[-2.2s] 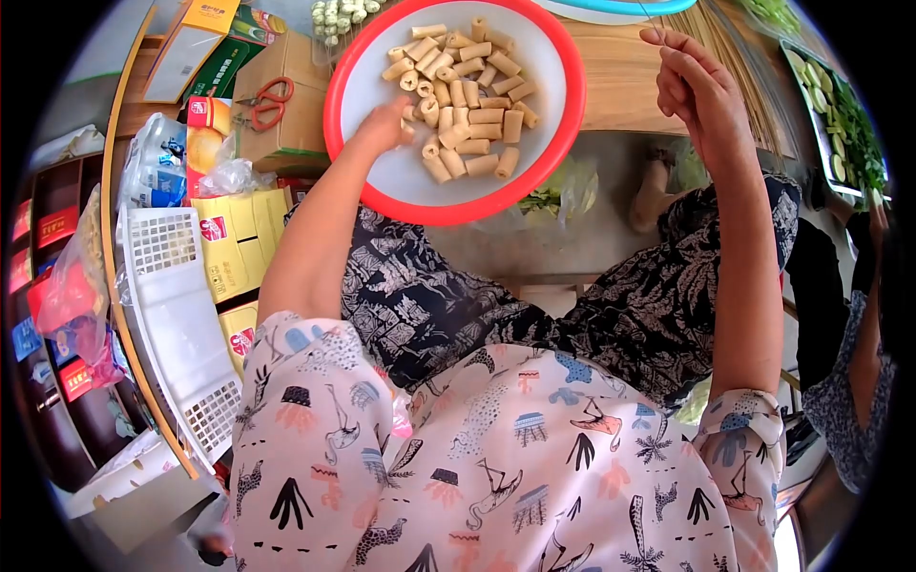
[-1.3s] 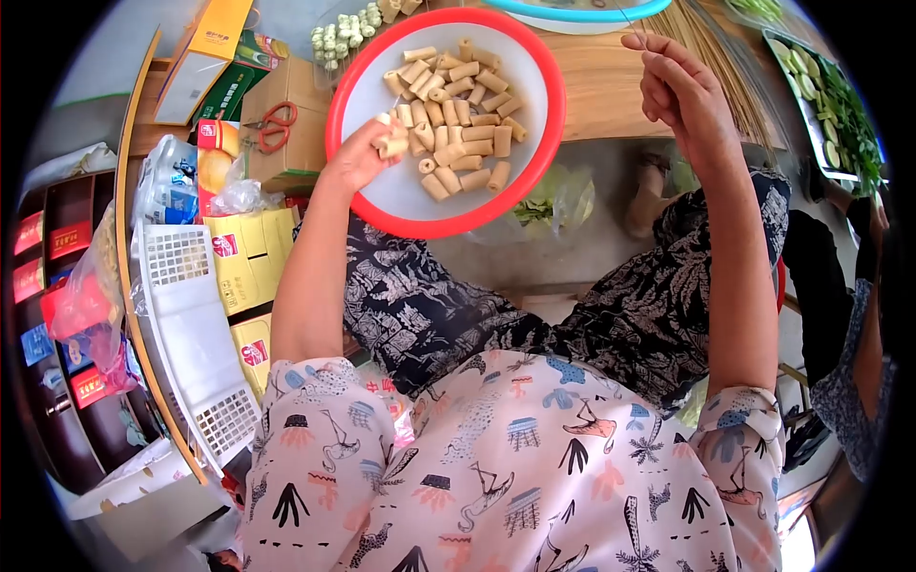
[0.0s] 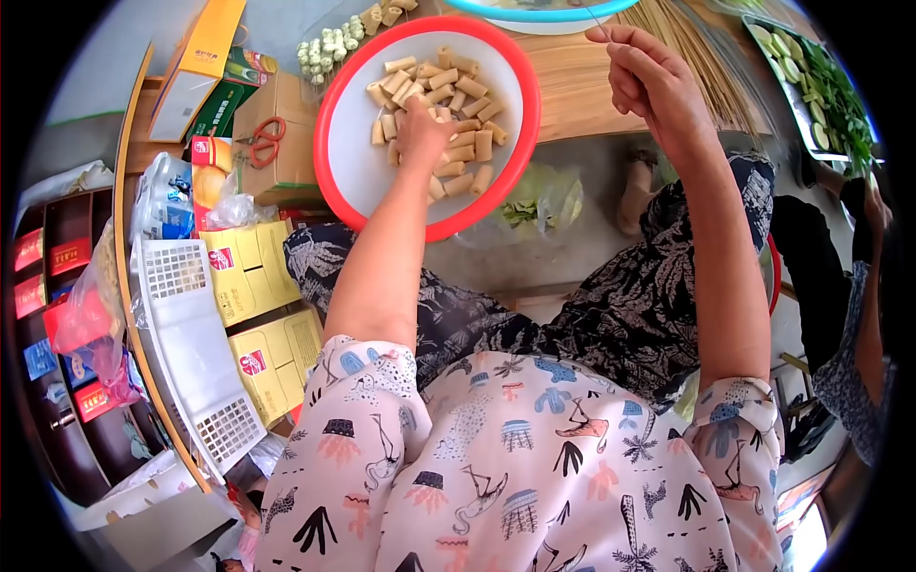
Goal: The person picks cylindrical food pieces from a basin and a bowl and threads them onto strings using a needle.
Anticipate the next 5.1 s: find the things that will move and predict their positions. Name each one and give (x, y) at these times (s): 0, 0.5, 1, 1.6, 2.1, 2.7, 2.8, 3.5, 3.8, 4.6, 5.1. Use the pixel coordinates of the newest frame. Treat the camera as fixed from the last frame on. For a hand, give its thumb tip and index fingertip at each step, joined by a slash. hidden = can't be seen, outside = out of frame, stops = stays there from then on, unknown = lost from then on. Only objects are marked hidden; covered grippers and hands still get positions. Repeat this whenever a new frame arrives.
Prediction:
thin metal skewer: (593, 14) outside outside outside outside outside outside outside outside outside outside
handful of cylindrical food rolls: (415, 110) (435, 47) outside outside outside outside outside hidden hidden hidden hidden
left hand: (451, 125)/(419, 104) (423, 31)/(427, 26) outside outside outside outside outside (413, 122)/(426, 96) (379, 107)/(386, 96) (410, 101)/(406, 77) (415, 120)/(409, 97)
right hand: (615, 44)/(590, 36) (638, 41)/(614, 33) (664, 34)/(639, 24) (673, 32)/(651, 22) unknown

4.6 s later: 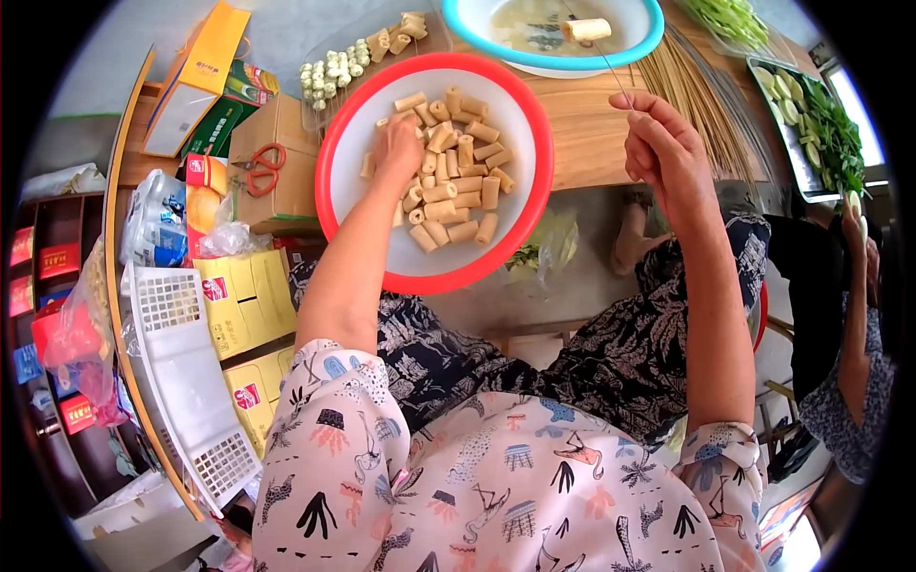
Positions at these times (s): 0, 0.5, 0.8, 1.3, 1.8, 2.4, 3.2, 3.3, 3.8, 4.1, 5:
thin metal skewer: (601, 53) (604, 53) (599, 50) (603, 52) (597, 54) (600, 47) (685, 35) (688, 36) (701, 38) (702, 38) (632, 59)
pale cylindrical food roll: (587, 30) (589, 29) (584, 28) (588, 31) (580, 32) (584, 25) (676, 13) (679, 13) (693, 13) (694, 13) (617, 28)
handful of cylindrical food rolls: hidden (415, 137) (390, 131) (388, 141) (407, 126) (396, 114) outside outside outside outside (400, 164)
left hand: (417, 139)/(413, 113) (420, 158)/(414, 133) (399, 130)/(392, 117) (401, 142)/(396, 134) (410, 139)/(402, 115) (383, 97)/(393, 96) outside outside outside outside (410, 166)/(401, 144)
right hand: (636, 112)/(614, 102) (639, 113)/(616, 104) (636, 112)/(615, 104) (637, 115)/(616, 106) (631, 114)/(611, 105) (634, 109)/(613, 103) (709, 112)/(688, 97) (713, 115)/(692, 97) (724, 114)/(703, 95) (725, 114)/(705, 94) (655, 118)/(635, 105)

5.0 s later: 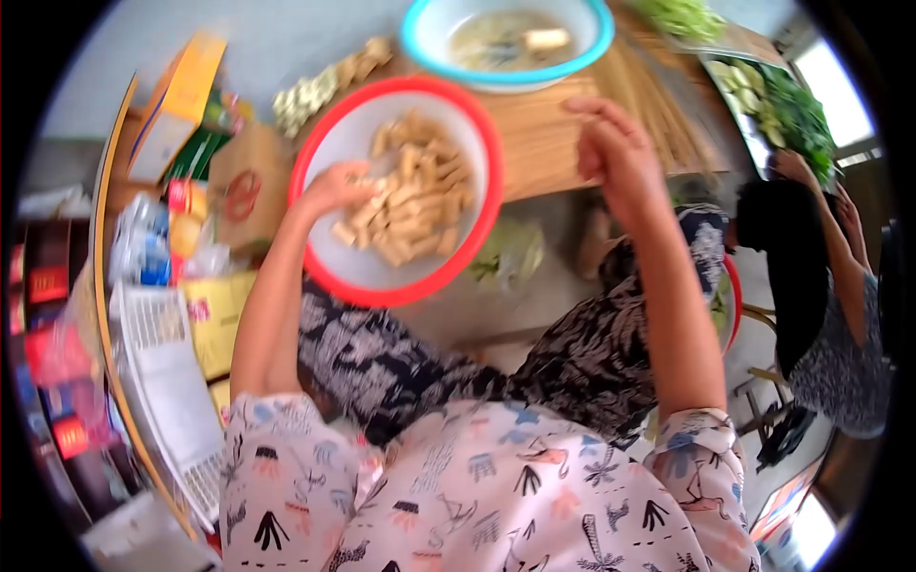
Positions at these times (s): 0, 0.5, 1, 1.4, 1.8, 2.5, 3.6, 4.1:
thin metal skewer: (561, 67) (531, 62) (535, 60) (546, 52) (588, 40) (615, 38) (575, 60) (572, 64)
pale cylindrical food roll: (545, 40) (511, 38) (517, 38) (531, 31) (576, 20) (605, 14) hidden hidden
handful of cylindrical food rolls: hidden (395, 132) (385, 134) (368, 90) (430, 3) outside hidden hidden
left hand: (374, 187)/(365, 167) (400, 131)/(379, 128) (380, 123)/(384, 119) (362, 70)/(362, 69) outside outside (436, 130)/(419, 121) (423, 133)/(433, 120)
right hand: (586, 120)/(567, 111) (560, 110)/(543, 105) (567, 111)/(549, 104) (581, 108)/(561, 101) (616, 106)/(597, 96) (640, 104)/(620, 91) (599, 106)/(578, 96) (594, 106)/(573, 97)

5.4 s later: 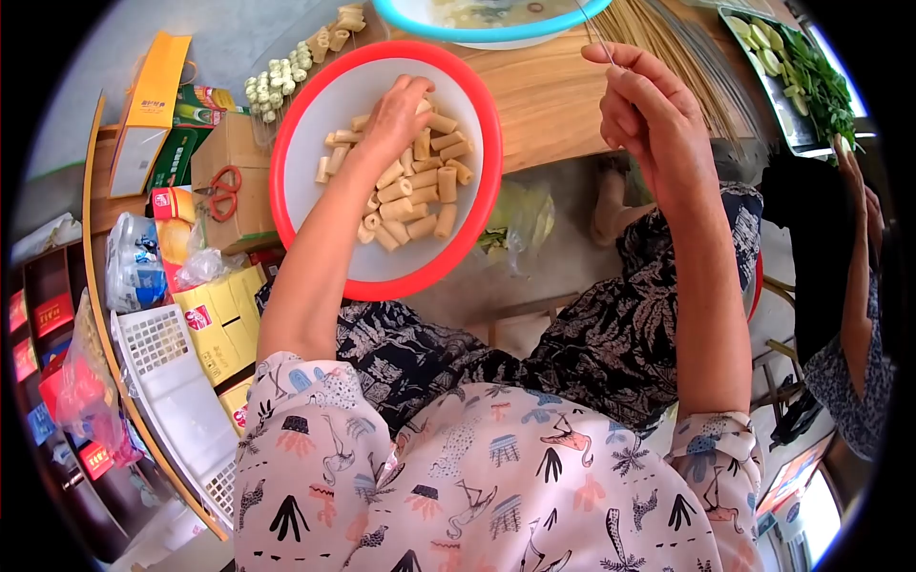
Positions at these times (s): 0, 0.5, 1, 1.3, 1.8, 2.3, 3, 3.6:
thin metal skewer: (588, 20) (589, 12) outside outside outside outside (535, 30) (457, 183)
pale cylindrical food roll: hidden hidden outside outside outside outside (510, 9) (432, 160)
handful of cylindrical food rolls: (422, 106) (406, 102) outside outside outside outside (383, 137) hidden
left hand: (425, 113)/(426, 93) (406, 96)/(410, 93) outside outside outside outside (399, 145)/(389, 124) (365, 223)/(357, 197)
right hand: (618, 70)/(590, 58) (622, 69)/(594, 60) (640, 66)/(613, 58) (662, 67)/(634, 52) (672, 68)/(645, 52) (669, 67)/(642, 51) (583, 99)/(559, 88) (508, 228)/(489, 219)

